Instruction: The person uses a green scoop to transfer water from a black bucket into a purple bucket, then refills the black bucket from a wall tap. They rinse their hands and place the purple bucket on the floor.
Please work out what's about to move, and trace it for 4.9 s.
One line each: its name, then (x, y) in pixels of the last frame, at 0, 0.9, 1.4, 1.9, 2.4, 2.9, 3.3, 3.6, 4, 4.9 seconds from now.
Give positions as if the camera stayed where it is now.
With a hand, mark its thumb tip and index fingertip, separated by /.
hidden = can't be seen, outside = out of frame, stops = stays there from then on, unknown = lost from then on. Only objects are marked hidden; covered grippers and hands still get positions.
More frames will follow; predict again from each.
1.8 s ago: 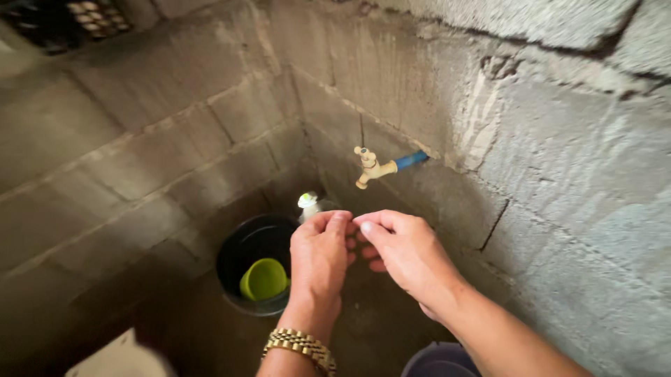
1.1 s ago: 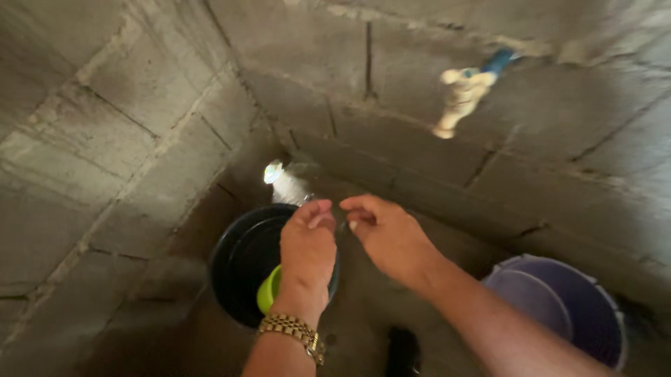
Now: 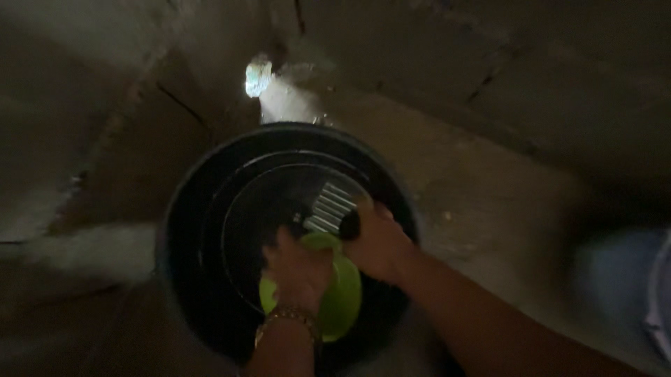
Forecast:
green plastic scoop: (323, 293) (326, 265) (320, 250) hidden hidden hidden (638, 91) (540, 175) (518, 200) (488, 246)
black bucket: (285, 246) (285, 246) (285, 246) (285, 246) (285, 246) (285, 246) (285, 246) (285, 246) (285, 246) (317, 240)
left hand: (329, 251)/(282, 229) (294, 252)/(280, 248) (225, 181)/(265, 117) outside (332, 111)/(351, 104) outside/(444, 12) (432, 83)/(421, 95) (370, 157)/(381, 142) (373, 216)/(398, 192) (398, 220)/(402, 217)
right hand: (342, 244)/(362, 202) (335, 222)/(321, 179) (368, 215)/(374, 115) outside/(601, 293) outside/(642, 187) outside (550, 219)/(543, 201) (447, 260)/(439, 266) (435, 270)/(427, 256) (405, 278)/(408, 258)

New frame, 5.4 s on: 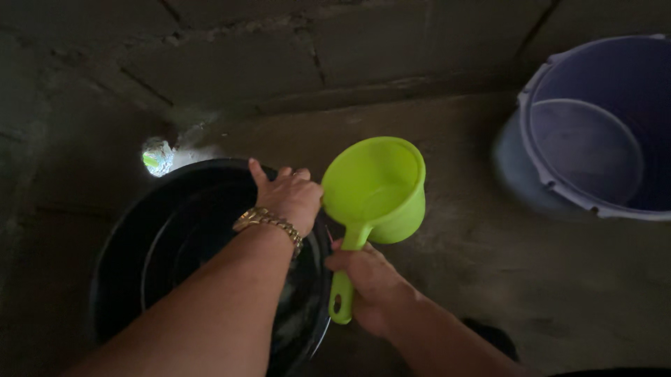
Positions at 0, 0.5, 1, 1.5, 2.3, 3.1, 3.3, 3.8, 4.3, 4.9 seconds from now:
green plastic scoop: (375, 190) (445, 157) (361, 85) (281, 182) (297, 171) (370, 194) (387, 182) (463, 209) (498, 231) (507, 213)
black bucket: (210, 267) (266, 250) (272, 262) (274, 276) (288, 265) (318, 272) (326, 265) (372, 236) (395, 217) (389, 222)
left hand: (311, 203)/(316, 201) (365, 181)/(370, 184) (280, 210)/(263, 177) (223, 221)/(164, 193) (215, 212)/(171, 191) (238, 172)/(223, 163) (255, 162)/(238, 152) (301, 150)/(284, 139) (337, 121)/(318, 116) (327, 126)/(312, 123)
right hand: (330, 260)/(335, 245) (395, 226)/(396, 210) (382, 213)/(388, 192) (372, 254)/(352, 212) (386, 245)/(380, 220) (460, 273)/(446, 245) (480, 271)/(461, 243) (470, 296)/(476, 284) (500, 322)/(503, 310) (508, 304)/(505, 275)

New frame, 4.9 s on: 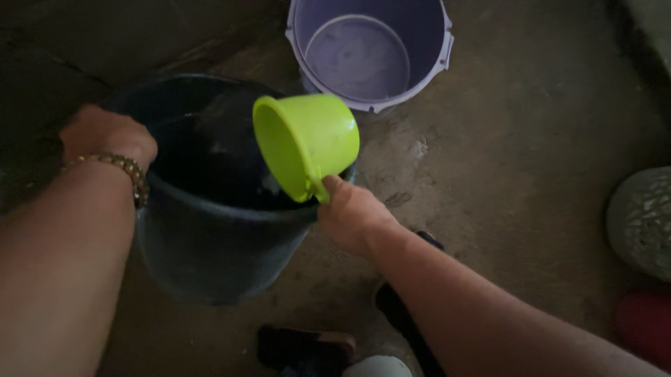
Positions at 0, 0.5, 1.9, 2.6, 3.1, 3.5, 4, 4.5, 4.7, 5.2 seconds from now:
green plastic scoop: (306, 142) (309, 127) (297, 41) (284, 45) (235, 155) (232, 178) (258, 204) (228, 236) (197, 198) (121, 76)
black bucket: (231, 191) (226, 194) (232, 180) (236, 180) (244, 196) (240, 183) (245, 190) (232, 197) (232, 196) (220, 212)
left hand: (126, 131)/(110, 134) (118, 141)/(103, 147) (118, 112)/(110, 121) (124, 106)/(124, 118) (137, 141)/(111, 121) (131, 158)/(128, 135) (128, 157)/(132, 134) (110, 182)/(96, 163) (102, 161)/(97, 163) (129, 132)/(122, 136)
right hand: (329, 207)/(329, 187) (327, 196)/(332, 160) (336, 146)/(324, 106) (340, 141)/(321, 108) (313, 187)/(282, 179) (291, 216)/(271, 203) (294, 245)/(288, 239) (268, 248)/(271, 250) (247, 255)/(245, 250) (176, 214)/(168, 185)

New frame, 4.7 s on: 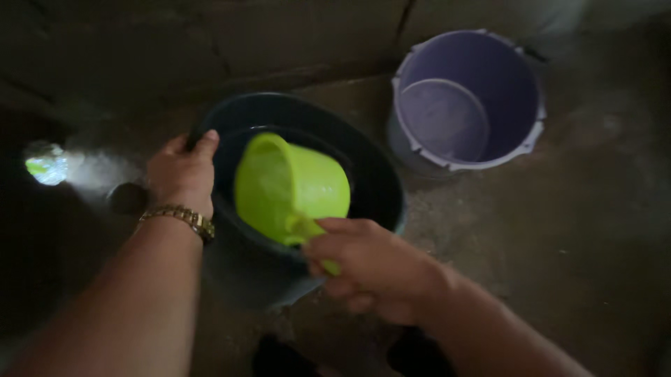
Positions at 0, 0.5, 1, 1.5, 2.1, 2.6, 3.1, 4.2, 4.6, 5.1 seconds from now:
green plastic scoop: (290, 191) (297, 81) (304, 45) (337, 108) (371, 98) (450, 23) outside outside outside outside
black bucket: (299, 199) (282, 209) (287, 197) (321, 206) (352, 234) (465, 191) (517, 153) (526, 96) (517, 75) (510, 65)
left hand: (215, 134)/(207, 134) (242, 118)/(231, 119) (255, 118)/(240, 116) (284, 164)/(262, 159) (315, 184)/(298, 192) (410, 128)/(396, 142) (492, 48)/(457, 68) outside outside outside
right hand: (316, 254)/(311, 250) (295, 198)/(286, 172) (325, 186)/(327, 131) (362, 219)/(364, 206) (373, 260)/(395, 225) (480, 223)/(505, 178) (551, 137)/(555, 105) (610, 49)/(617, 34) (632, 54)/(641, 42) (638, 58)/(643, 47)

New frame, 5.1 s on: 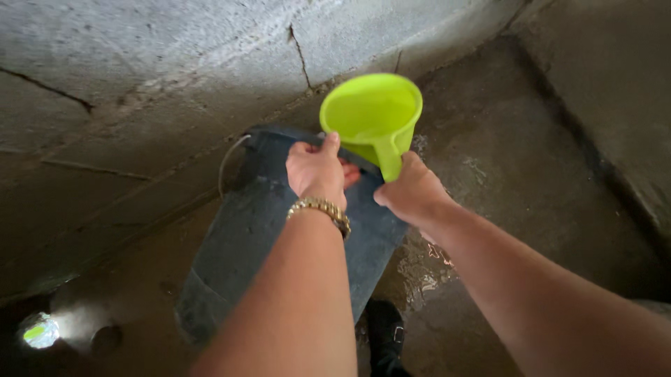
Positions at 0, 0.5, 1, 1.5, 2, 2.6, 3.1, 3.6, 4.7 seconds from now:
green plastic scoop: (371, 117) (312, 201) (159, 317) outside stops
black bucket: (283, 236) (271, 290) (185, 312) outside outside outside outside outside outside
left hand: (335, 131)/(326, 147) (253, 204)/(249, 208) (91, 363)/(82, 352) outside outside outside outside outside outside
right hand: (380, 195)/(396, 168) (338, 260)/(347, 219) (186, 357)/(214, 311) outside outside outside outside outside outside

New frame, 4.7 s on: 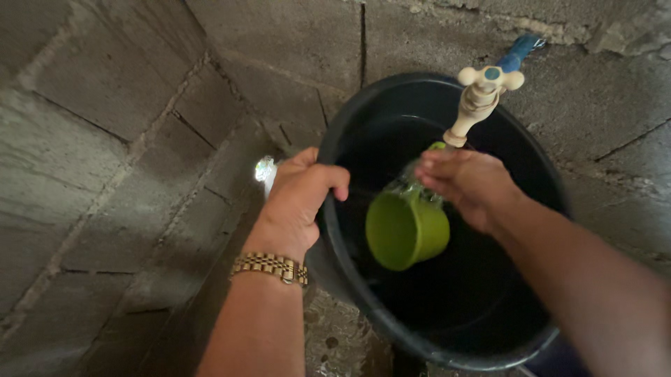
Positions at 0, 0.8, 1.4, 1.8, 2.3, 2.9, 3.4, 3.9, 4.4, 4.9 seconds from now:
green plastic scoop: (407, 228) (420, 248) (394, 242) (393, 236) (432, 247) (412, 272) stops
black bucket: (440, 225) (465, 227) (438, 234) (440, 223) (420, 267) (432, 272) (445, 252) (456, 232) (461, 235) (451, 238)
left hand: (345, 190)/(334, 170) (344, 178)/(341, 160) (335, 175)/(333, 156) (338, 195)/(331, 175) (379, 206)/(367, 199) (370, 205)/(356, 201) (368, 198)/(355, 189) (379, 190)/(362, 184) (387, 184)/(371, 177) (374, 189)/(358, 182)
right hand: (435, 162)/(431, 159) (437, 271)/(447, 250) (438, 280)/(459, 269) (426, 260)/(425, 271) (466, 266)/(462, 285) (413, 276)/(429, 290) (441, 229)/(436, 229) (454, 97)/(484, 70) (481, 70)/(478, 103) (501, 64)/(477, 84)

